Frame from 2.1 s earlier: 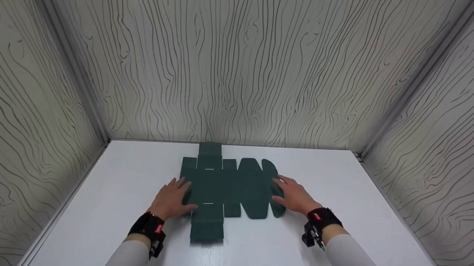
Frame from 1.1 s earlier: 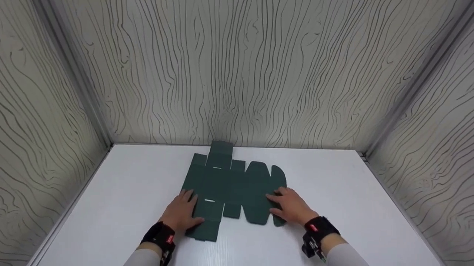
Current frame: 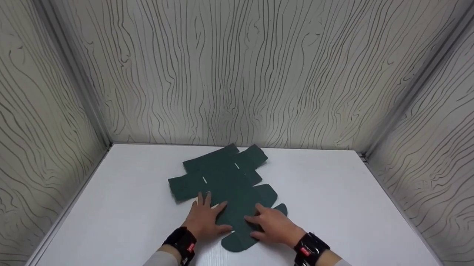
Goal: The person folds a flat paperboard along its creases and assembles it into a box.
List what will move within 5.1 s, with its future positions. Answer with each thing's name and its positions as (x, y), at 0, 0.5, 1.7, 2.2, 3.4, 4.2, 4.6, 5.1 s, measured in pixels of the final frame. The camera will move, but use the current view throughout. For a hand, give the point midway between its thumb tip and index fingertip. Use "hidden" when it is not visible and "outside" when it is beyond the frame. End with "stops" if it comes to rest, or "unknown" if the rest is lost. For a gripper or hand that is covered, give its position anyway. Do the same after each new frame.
left hand: (235, 221) (233, 226) (223, 207) (194, 177) (192, 177) (204, 180) (205, 172) (207, 172)
right hand: (253, 234) (249, 224) (240, 226) (240, 226) unknown

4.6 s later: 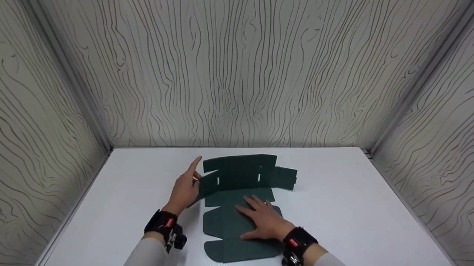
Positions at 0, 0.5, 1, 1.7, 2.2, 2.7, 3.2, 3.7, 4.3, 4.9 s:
left hand: (206, 175) (208, 176) (211, 177) (225, 174) (227, 185) (231, 195) (231, 197) (231, 197) (211, 187) (207, 181)

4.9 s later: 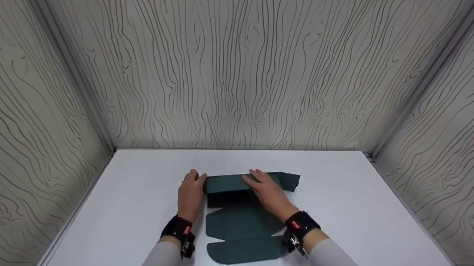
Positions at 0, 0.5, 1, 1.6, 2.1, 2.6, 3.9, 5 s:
left hand: (209, 182) (220, 194) (227, 195) (233, 191) (233, 191) (233, 191) (221, 204) (224, 203)

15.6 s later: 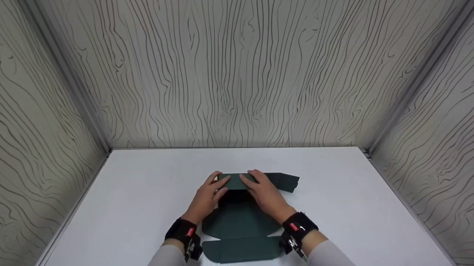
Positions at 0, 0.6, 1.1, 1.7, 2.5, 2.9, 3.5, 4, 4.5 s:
right hand: (250, 189) (261, 189) (265, 191) (262, 189) (262, 189) (269, 190) (275, 201) (275, 201) (268, 200)

